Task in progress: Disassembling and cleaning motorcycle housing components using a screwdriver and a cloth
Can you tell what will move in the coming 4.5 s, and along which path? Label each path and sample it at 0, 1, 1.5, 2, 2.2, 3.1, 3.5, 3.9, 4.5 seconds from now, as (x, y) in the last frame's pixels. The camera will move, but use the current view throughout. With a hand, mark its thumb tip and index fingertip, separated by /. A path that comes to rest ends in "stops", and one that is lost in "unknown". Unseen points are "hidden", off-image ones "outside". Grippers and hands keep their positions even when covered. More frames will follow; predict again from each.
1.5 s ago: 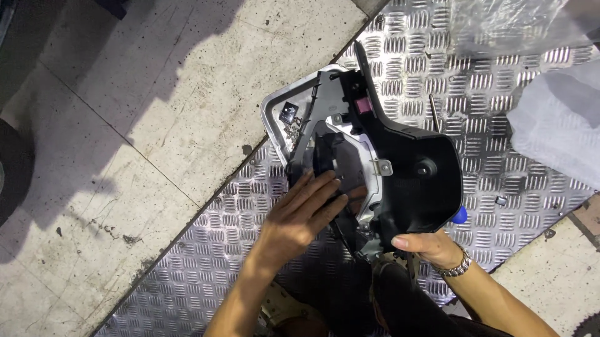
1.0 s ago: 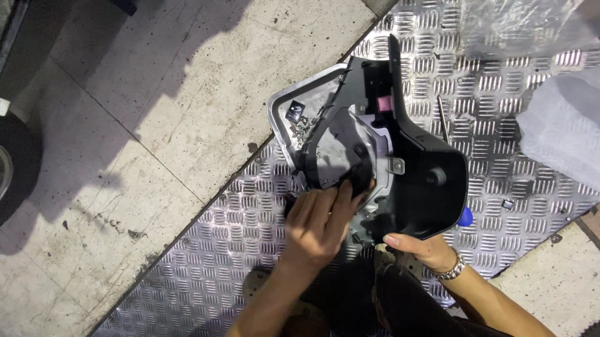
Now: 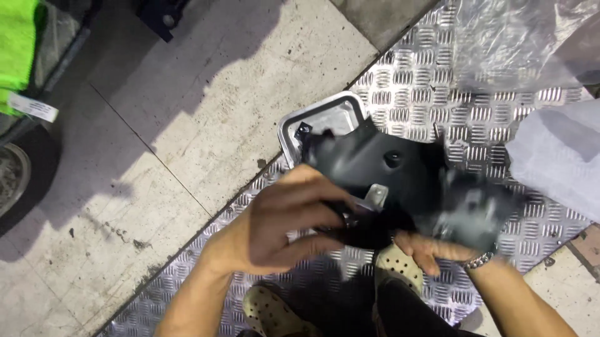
black handlebar housing cover with silver trim: (403, 185) (390, 181) (377, 184) (371, 190) (376, 187) (362, 217) (357, 183) (398, 189) (405, 185)
small curved glossy black trim piece: (361, 225) (311, 186) (321, 191) (329, 183) (304, 193) (287, 199) (278, 186) (290, 186) (286, 183)
left hand: (338, 246)/(340, 228) (310, 193)/(315, 192) (327, 196)/(322, 196) (338, 201)/(334, 202) (304, 193)/(309, 191) (290, 202)/(291, 195) (289, 193)/(287, 177) (292, 196)/(292, 183) (287, 207)/(285, 190)
right hand: (470, 176)/(420, 215) (431, 177)/(415, 179) (416, 180)/(406, 177) (410, 184)/(401, 180) (420, 189)/(414, 176) (401, 248)/(422, 256) (439, 229)/(408, 184) (428, 226)/(402, 188) (422, 217)/(405, 193)

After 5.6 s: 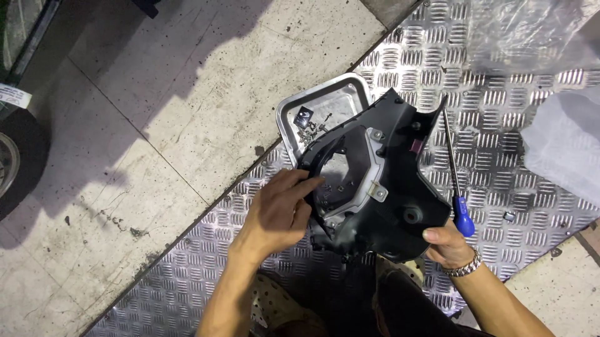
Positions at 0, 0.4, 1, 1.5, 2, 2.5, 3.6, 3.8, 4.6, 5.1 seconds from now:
black handlebar housing cover with silver trim: (382, 185) (379, 183) (393, 181) (393, 182) (364, 194) (234, 147) (231, 155) (242, 147) (241, 148) (249, 139)
small curved glossy black trim piece: (311, 178) (311, 172) (272, 161) (316, 186) (300, 192) (123, 205) (190, 192) (198, 166) (154, 156) (118, 151)
left hand: (306, 201)/(321, 187) (314, 182)/(306, 169) (278, 170)/(274, 161) (323, 198)/(322, 182) (357, 209)/(353, 188) (209, 138)/(198, 124) (184, 171)/(216, 164) (195, 147)/(226, 153) (165, 146)/(187, 151) (161, 163)/(188, 164)
right hand: (425, 234)/(408, 205) (413, 238)/(399, 208) (436, 225)/(417, 194) (451, 198)/(438, 184) (381, 170)/(381, 147) (359, 205)/(352, 152) (360, 102)/(345, 121) (340, 105)/(329, 121) (342, 101)/(335, 124) (350, 94)/(342, 117)

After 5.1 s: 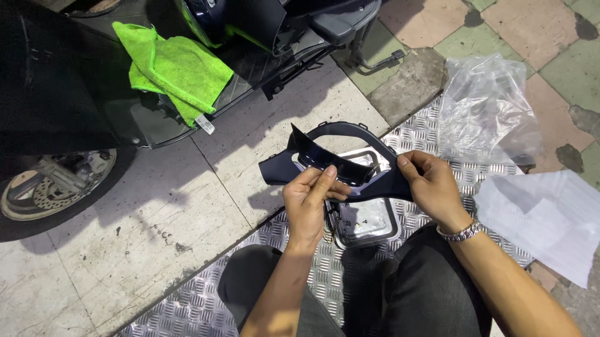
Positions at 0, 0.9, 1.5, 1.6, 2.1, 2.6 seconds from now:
black handlebar housing cover with silver trim: (342, 173) (343, 175) (397, 140) (404, 136) (396, 147) (398, 134)
small curved glossy black trim piece: (330, 161) (333, 162) (317, 166) (318, 165) (339, 206) (365, 215)
left hand: (332, 170)/(335, 174) (336, 169)/(339, 166) (294, 158)/(304, 162) (306, 161)/(315, 169) (361, 201)/(360, 201) (354, 182)/(351, 185)
right hand: (400, 157)/(393, 167) (401, 161)/(395, 169) (461, 143)/(455, 148) (471, 142)/(465, 149) (463, 145)/(453, 150) (462, 136)/(456, 139)

